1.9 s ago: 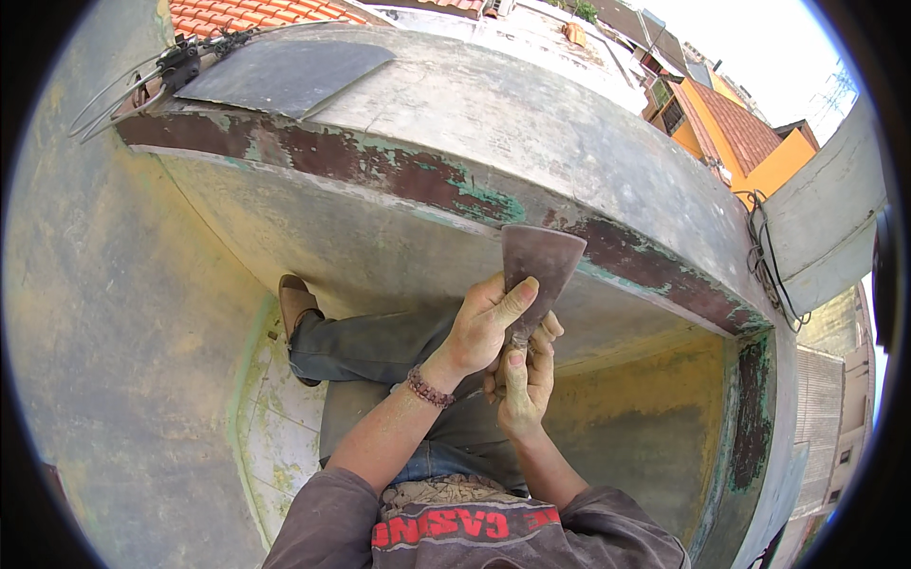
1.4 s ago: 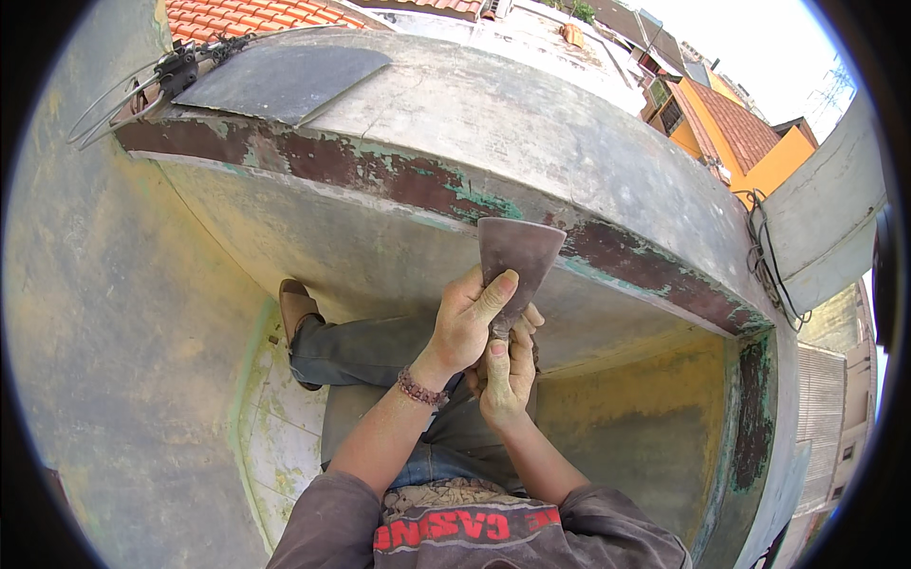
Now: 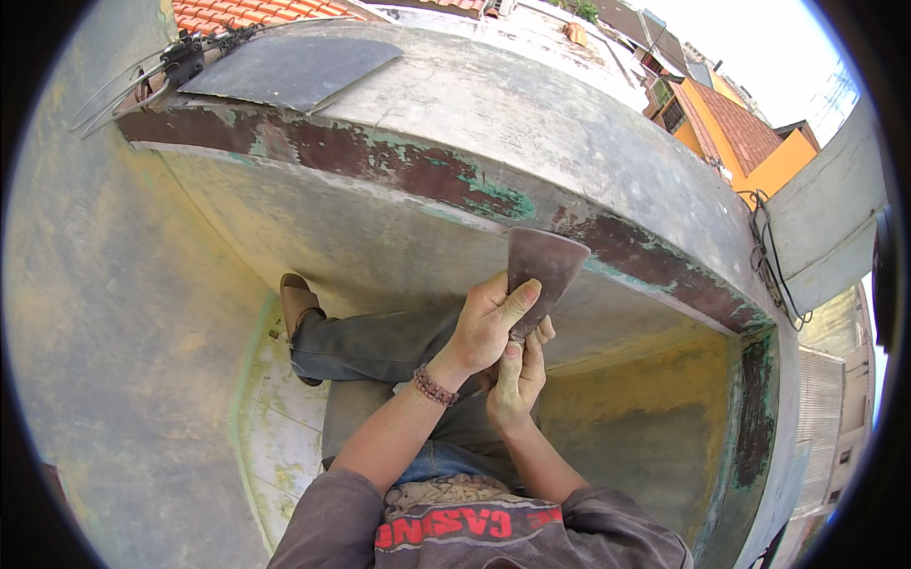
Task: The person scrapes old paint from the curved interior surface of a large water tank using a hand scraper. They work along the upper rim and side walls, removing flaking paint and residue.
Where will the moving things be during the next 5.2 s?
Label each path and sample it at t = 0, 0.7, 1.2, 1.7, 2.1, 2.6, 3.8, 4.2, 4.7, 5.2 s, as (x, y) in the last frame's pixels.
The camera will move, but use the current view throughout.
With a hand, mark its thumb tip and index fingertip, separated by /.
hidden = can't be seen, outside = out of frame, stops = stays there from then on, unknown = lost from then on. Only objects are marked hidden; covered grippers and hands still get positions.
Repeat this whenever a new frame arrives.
metal paint scraper with wooden handle: (535, 292) (503, 293) (518, 303) (546, 296) (553, 297) (564, 286) (553, 313) (556, 302) (543, 312) (555, 327)
left hand: (531, 281)/(540, 297) (501, 285)/(518, 298) (527, 311)/(533, 300) (530, 290)/(533, 295) (537, 291)/(542, 315) (543, 280)/(548, 317) (539, 292)/(554, 322) (535, 288)/(554, 317) (519, 293)/(535, 317) (439, 210)/(452, 240)
right hand: (507, 346)/(512, 313) (497, 357)/(514, 332) (513, 356)/(534, 340) (542, 346)/(505, 350) (541, 354)/(508, 351) (549, 357)/(511, 353) (544, 373)/(507, 385) (544, 363)/(512, 375) (539, 370)/(514, 364) (549, 388)/(545, 351)

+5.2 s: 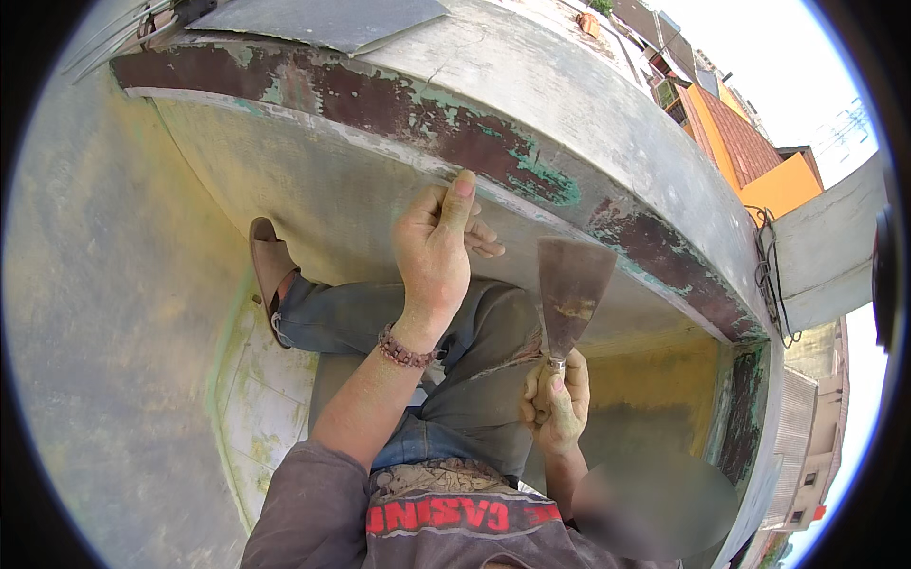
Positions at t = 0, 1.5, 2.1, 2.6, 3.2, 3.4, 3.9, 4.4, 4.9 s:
metal paint scraper with wooden handle: (568, 316) (642, 323) (660, 290) (645, 293) (647, 291) (656, 294) (660, 302) (665, 295) (657, 283)
left hand: (472, 183)/(477, 216) (569, 261)/(538, 286) (387, 6)/outside stops
right hand: (559, 378)/(554, 339) (781, 430)/(743, 404) (749, 480)/(705, 442) (723, 498)/(685, 452) (736, 492)/(694, 442) (737, 461)/(688, 415) (735, 476)/(687, 425) (740, 480)/(694, 426) (738, 488)/(691, 424)

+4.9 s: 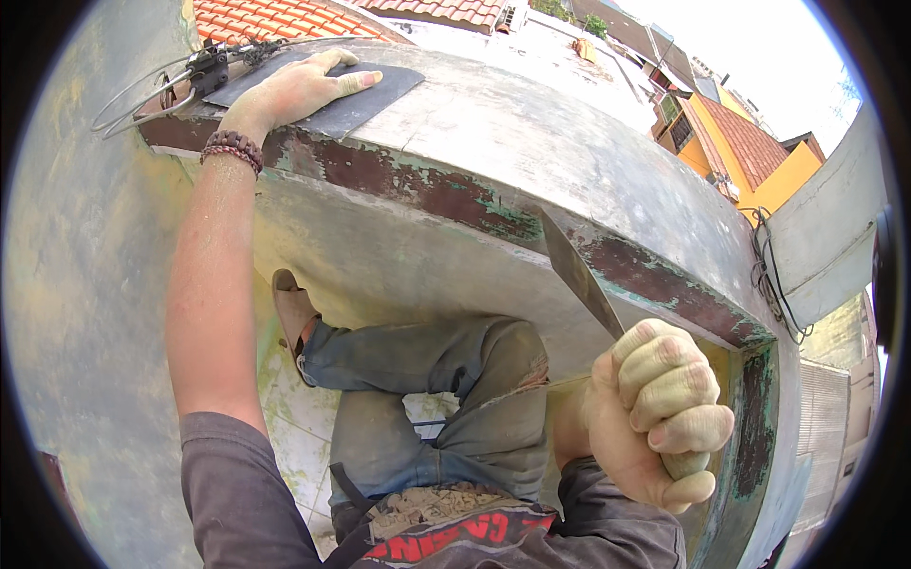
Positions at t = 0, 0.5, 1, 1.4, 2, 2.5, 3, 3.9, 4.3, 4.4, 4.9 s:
metal paint scraper with wooden handle: (595, 297) (587, 297) (629, 346) (597, 326) (585, 316) (578, 312) (612, 329) (601, 326) (592, 322) (607, 335) (608, 335)
right hand: (703, 486)/(645, 423) (711, 481)/(651, 423) (755, 473)/(682, 430) (724, 454)/(644, 394) (698, 488)/(634, 425) (693, 482)/(632, 426) (709, 508)/(654, 450) (701, 485)/(643, 425) (707, 485)/(650, 426) (709, 491)/(653, 431) (708, 502)/(653, 442)

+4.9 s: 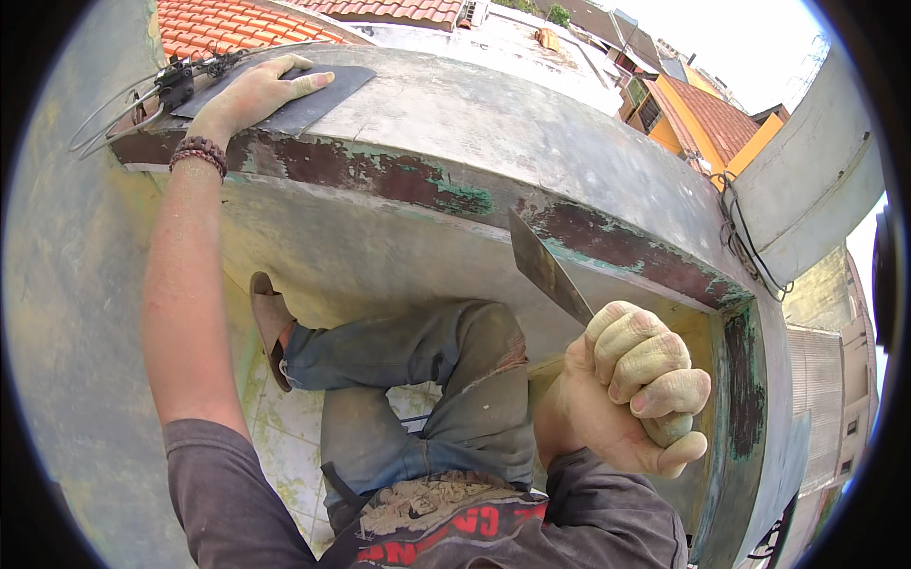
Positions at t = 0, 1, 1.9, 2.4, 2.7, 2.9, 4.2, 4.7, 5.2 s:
metal paint scraper with wooden handle: (564, 290) (539, 267) (559, 288) (522, 276) (551, 284) (550, 281) (558, 291) (548, 292) (536, 284)
right hand: (697, 455)/(627, 396) (662, 448)/(612, 409) (685, 452)/(630, 414) (667, 425)/(605, 392) (673, 441)/(619, 398) (673, 441)/(619, 395) (679, 451)/(623, 403) (672, 443)/(613, 400) (663, 442)/(608, 388)

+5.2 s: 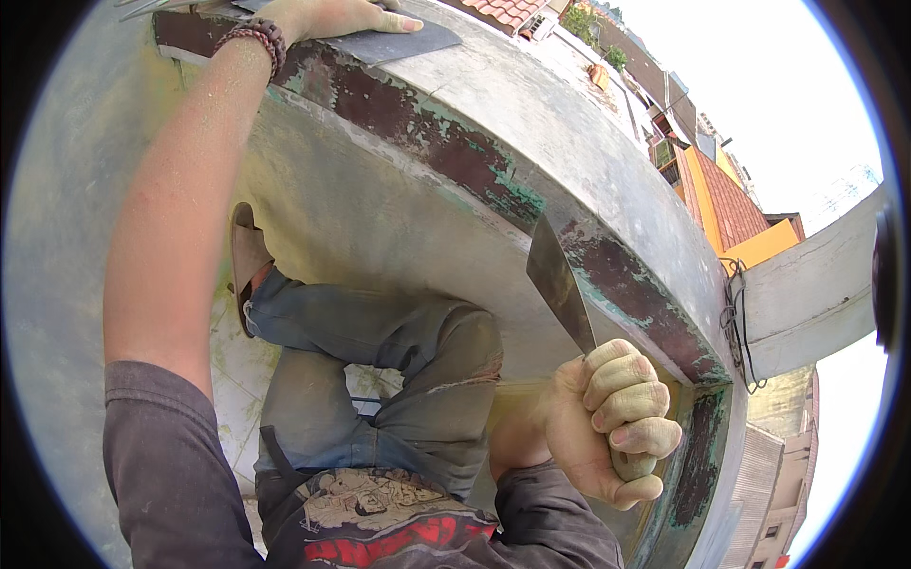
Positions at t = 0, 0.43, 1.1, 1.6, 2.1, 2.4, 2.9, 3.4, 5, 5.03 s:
metal paint scraper with wooden handle: (571, 309) (482, 401) (457, 388) (438, 377) (476, 373) (554, 350) (563, 349) (564, 349) (523, 365) (535, 368)
left hand: (411, 23)/(392, 7) outside (332, 335)/(314, 308) (357, 348)/(371, 336) (498, 354)/(500, 359) (566, 349)/(557, 358) (580, 345)/(570, 351) (577, 349)/(569, 355) (532, 362)/(536, 369) (545, 365)/(544, 377)
right hand: (651, 493)/(614, 431) (365, 398)/(389, 400) (329, 452)/(369, 437) (480, 434)/(462, 403) (464, 416)/(448, 393) (529, 395)/(512, 369) (543, 390)/(521, 370) (541, 395)/(525, 369) (513, 411)/(501, 378) (524, 411)/(512, 378)

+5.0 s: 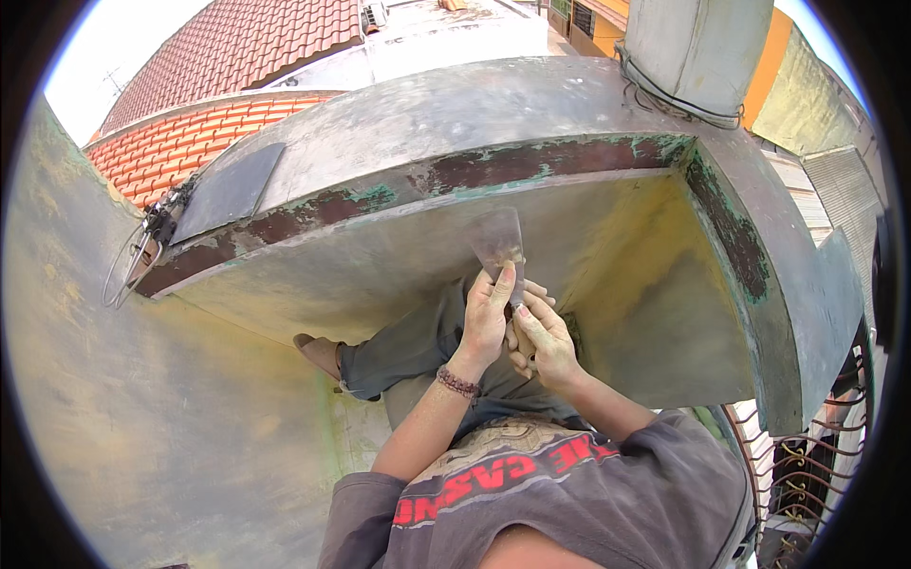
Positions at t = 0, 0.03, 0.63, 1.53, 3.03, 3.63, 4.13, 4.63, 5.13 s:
metal paint scraper with wooden handle: (507, 270) (517, 265) (534, 246) (544, 239) (536, 231) (521, 222) (520, 269) (554, 236) (568, 217)
left hand: (503, 264)/(522, 266) (514, 259)/(532, 266) (537, 245)/(545, 253) (548, 231)/(555, 249) (544, 222)/(545, 241) (530, 222)/(530, 238) (523, 261)/(532, 269) (539, 224)/(557, 230) (551, 211)/(565, 213)
right hand: (526, 306)/(506, 290) (534, 301)/(514, 284) (542, 283)/(525, 267) (554, 276)/(538, 258) (540, 263)/(523, 248) (526, 248)/(507, 251) (534, 295)/(515, 300) (587, 258)/(571, 238) (606, 222)/(589, 212)

